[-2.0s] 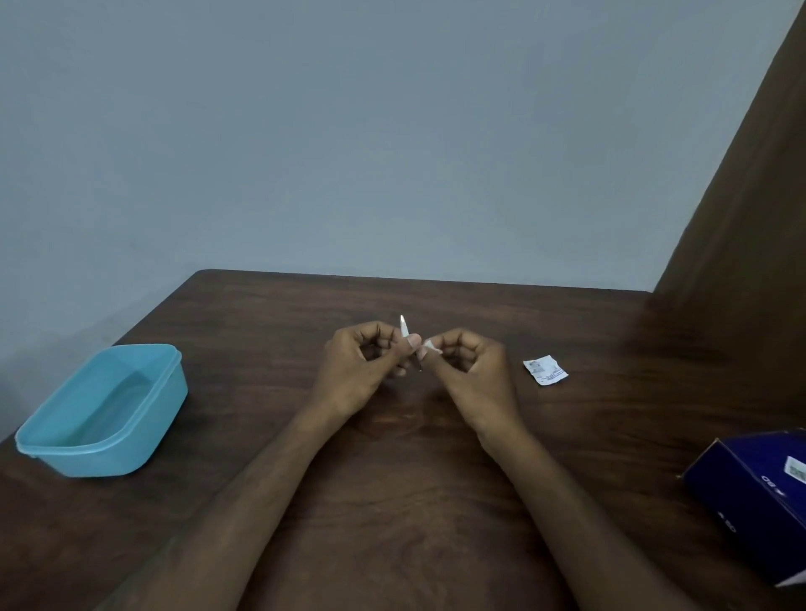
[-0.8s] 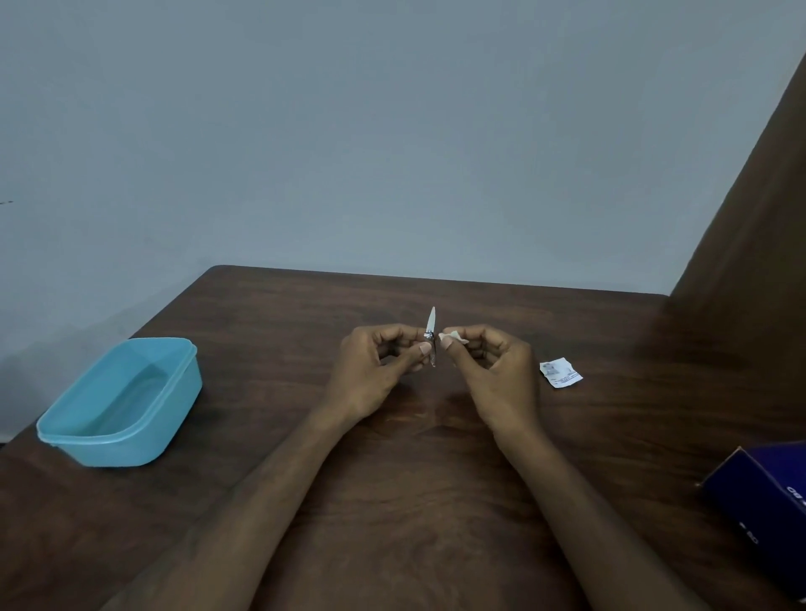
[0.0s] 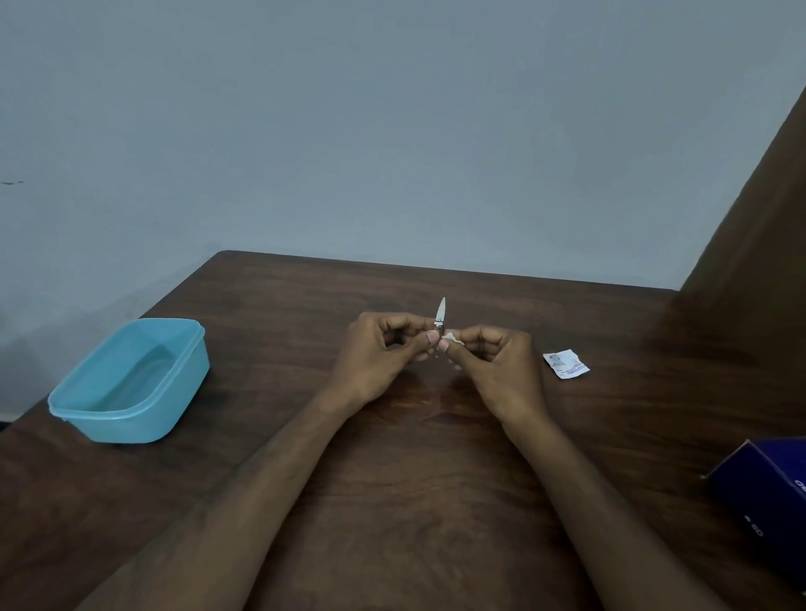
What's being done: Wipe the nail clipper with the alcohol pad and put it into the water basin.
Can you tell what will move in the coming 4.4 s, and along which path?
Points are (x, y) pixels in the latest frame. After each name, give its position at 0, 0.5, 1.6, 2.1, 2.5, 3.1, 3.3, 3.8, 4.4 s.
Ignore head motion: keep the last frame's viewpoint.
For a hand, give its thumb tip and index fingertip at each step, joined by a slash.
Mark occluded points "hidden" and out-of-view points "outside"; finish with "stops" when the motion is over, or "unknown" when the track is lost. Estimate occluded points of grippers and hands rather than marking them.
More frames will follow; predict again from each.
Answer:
small white alcohol pad: (451, 339) (452, 334) (448, 339) (469, 322) (447, 330) (450, 321) (461, 332) (456, 339) hidden
right hand: (439, 342)/(445, 340) (443, 340)/(445, 336) (439, 342)/(447, 342) (468, 322)/(473, 323) (456, 334)/(450, 324) (464, 326)/(457, 313) (468, 328)/(462, 324) (464, 332)/(456, 330) (450, 323)/(444, 317)

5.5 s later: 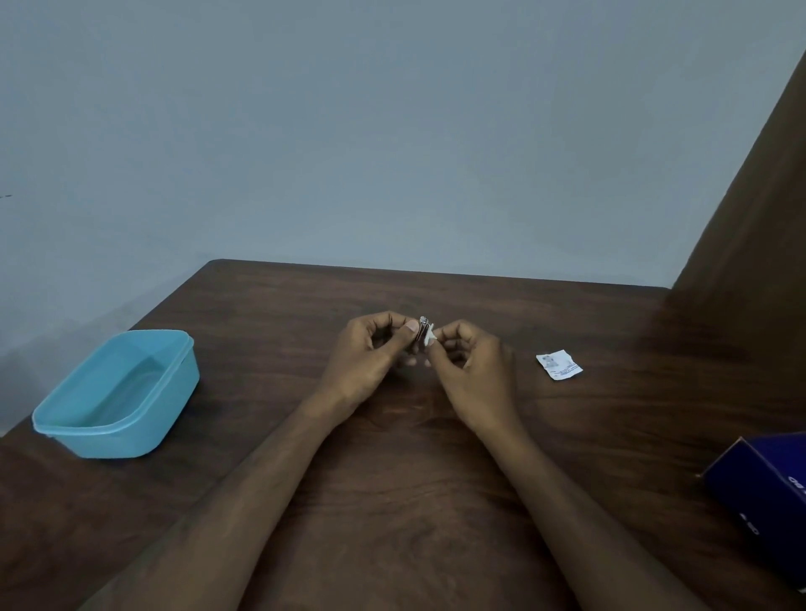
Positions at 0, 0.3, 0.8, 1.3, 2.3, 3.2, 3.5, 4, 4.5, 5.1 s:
small white alcohol pad: (431, 336) (431, 342) (435, 338) (466, 339) (439, 355) (429, 361) (427, 361) (431, 344) (436, 349) (445, 333)
left hand: (412, 325)/(421, 334) (416, 332)/(423, 335) (427, 341)/(431, 337) (412, 340)/(418, 324) (421, 337)/(426, 333) (419, 350)/(412, 342) (417, 345)/(410, 340) (420, 339)/(417, 325) (411, 327)/(408, 314) (422, 342)/(426, 324)
right hand: (432, 342)/(430, 346) (431, 347)/(431, 352) (430, 344)/(438, 356) (464, 345)/(478, 357) (438, 344)/(437, 348) (426, 353)/(428, 349) (429, 355)/(432, 355) (436, 339)/(437, 344) (434, 344)/(439, 343) (445, 330)/(449, 332)

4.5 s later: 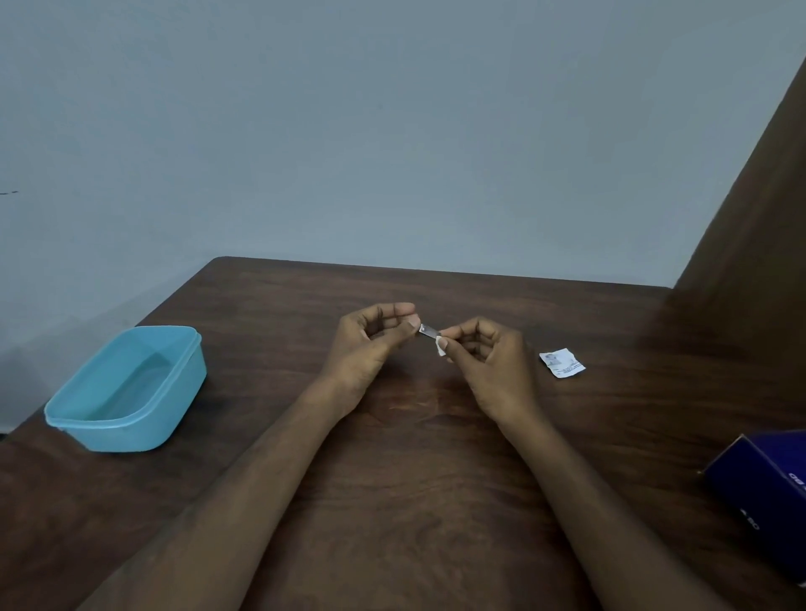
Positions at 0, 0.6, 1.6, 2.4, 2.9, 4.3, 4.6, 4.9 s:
small silver nail clipper: (427, 331) (438, 339) (423, 334) (432, 326) (434, 324) (439, 337) (441, 328) (447, 320)
small white alcohol pad: (441, 346) (449, 330) (437, 331) (449, 327) (447, 315) (450, 343) (452, 336) (457, 323)
left hand: (416, 324)/(413, 312) (427, 340)/(430, 322) (418, 319)/(419, 309) (423, 322)/(418, 299) (424, 321)/(414, 302) (426, 333)/(426, 316) (431, 331)/(424, 310) (454, 330)/(459, 322)
right hand: (439, 342)/(444, 341) (450, 328)/(453, 330) (441, 334)/(443, 327) (452, 321)/(457, 312) (455, 321)/(458, 308) (448, 342)/(449, 331) (454, 340)/(456, 329) (457, 331)/(465, 323)

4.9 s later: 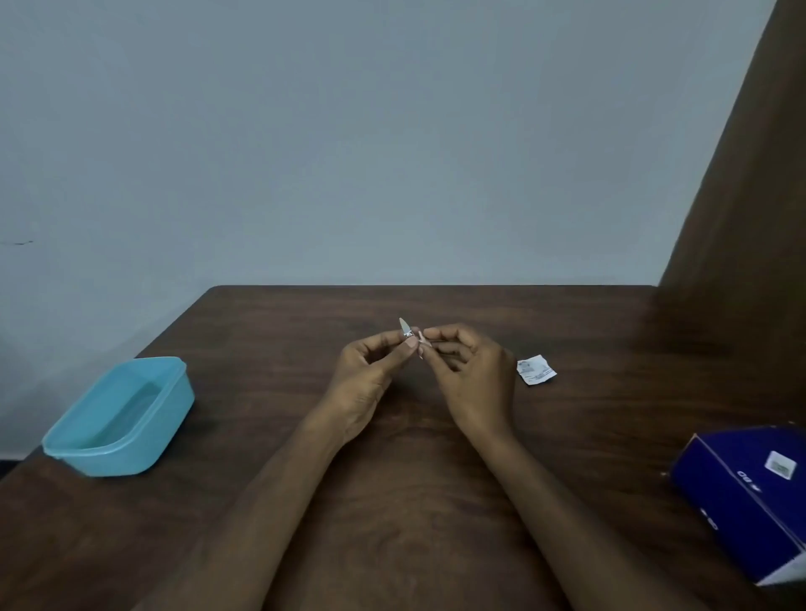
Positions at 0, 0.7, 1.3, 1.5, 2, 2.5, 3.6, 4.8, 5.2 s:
small silver nail clipper: (412, 336) (425, 340) (418, 336) (426, 346) (425, 348) (432, 347) (434, 340) (432, 343) (438, 334)
small white alcohol pad: (422, 339) (432, 341) (441, 330) (427, 343) (427, 346) (446, 336) (438, 332) stops
right hand: (422, 347)/(429, 338) (433, 342)/(433, 345) (447, 330)/(446, 333) (434, 346)/(435, 347) (434, 347)/(435, 352) (447, 334)/(450, 339) (436, 343)/(435, 342) (441, 339)/(442, 340) (446, 341)/(444, 342)

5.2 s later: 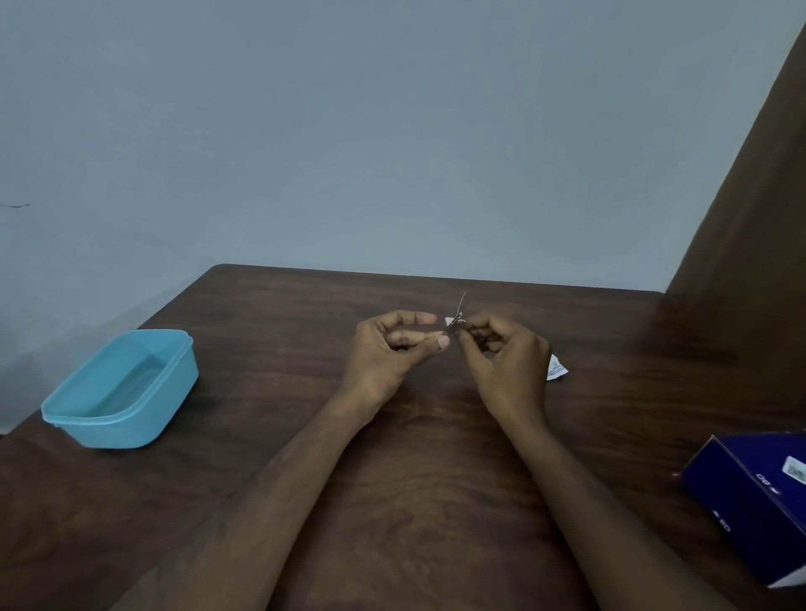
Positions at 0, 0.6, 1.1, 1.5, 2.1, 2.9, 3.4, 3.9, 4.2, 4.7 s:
small silver nail clipper: (455, 324) (441, 314) (442, 317) (447, 327) (445, 332) (443, 338) (438, 336) (436, 343) (442, 344) (434, 343)
small white alcohol pad: (451, 321) (443, 328) (454, 312) (452, 316) (450, 335) (447, 327) (443, 339) (442, 345) hidden hidden
left hand: (443, 342)/(432, 322) (432, 329)/(432, 325) (433, 332)/(436, 331) (438, 338)/(441, 336) (444, 346)/(441, 348) (433, 331)/(427, 327) (435, 335)/(425, 332) (430, 330)/(419, 329) (437, 334)/(423, 333) (430, 326)/(419, 330)
right hand: (462, 331)/(461, 331) (444, 330)/(446, 333) (458, 315)/(458, 320) (458, 321)/(455, 327) (449, 341)/(456, 345) (449, 329)/(455, 329) (446, 338)/(444, 340) (442, 343)/(442, 343) stops

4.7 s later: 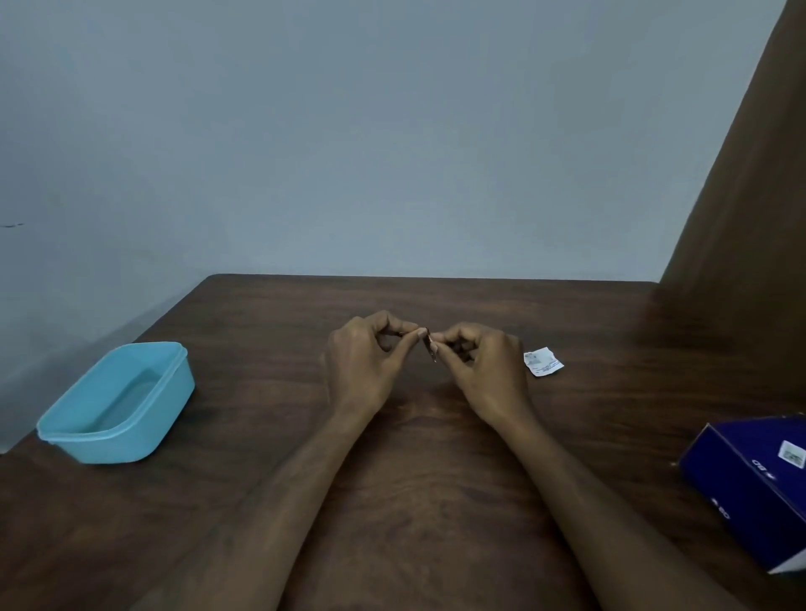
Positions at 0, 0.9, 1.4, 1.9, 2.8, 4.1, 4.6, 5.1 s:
small silver nail clipper: (428, 344) (432, 335) (423, 347) (417, 336) (426, 344) (424, 357) (433, 338) (433, 323)
small white alcohol pad: hidden hidden (433, 341) (442, 340) (458, 330) (433, 348) (448, 340) (442, 333)
left hand: (423, 327)/(412, 332) (421, 323)/(417, 312) (425, 334)/(424, 339) (412, 345)/(418, 334) (421, 352)/(419, 337) (422, 359)/(439, 336) (438, 353)/(433, 328) (428, 334)/(431, 320)
right hand: (434, 343)/(432, 343) (436, 335)/(433, 339) (433, 343)/(439, 330) (442, 340)/(445, 335) (457, 328)/(472, 321) (436, 352)/(423, 335) (447, 344)/(441, 336) (435, 335)/(439, 332)

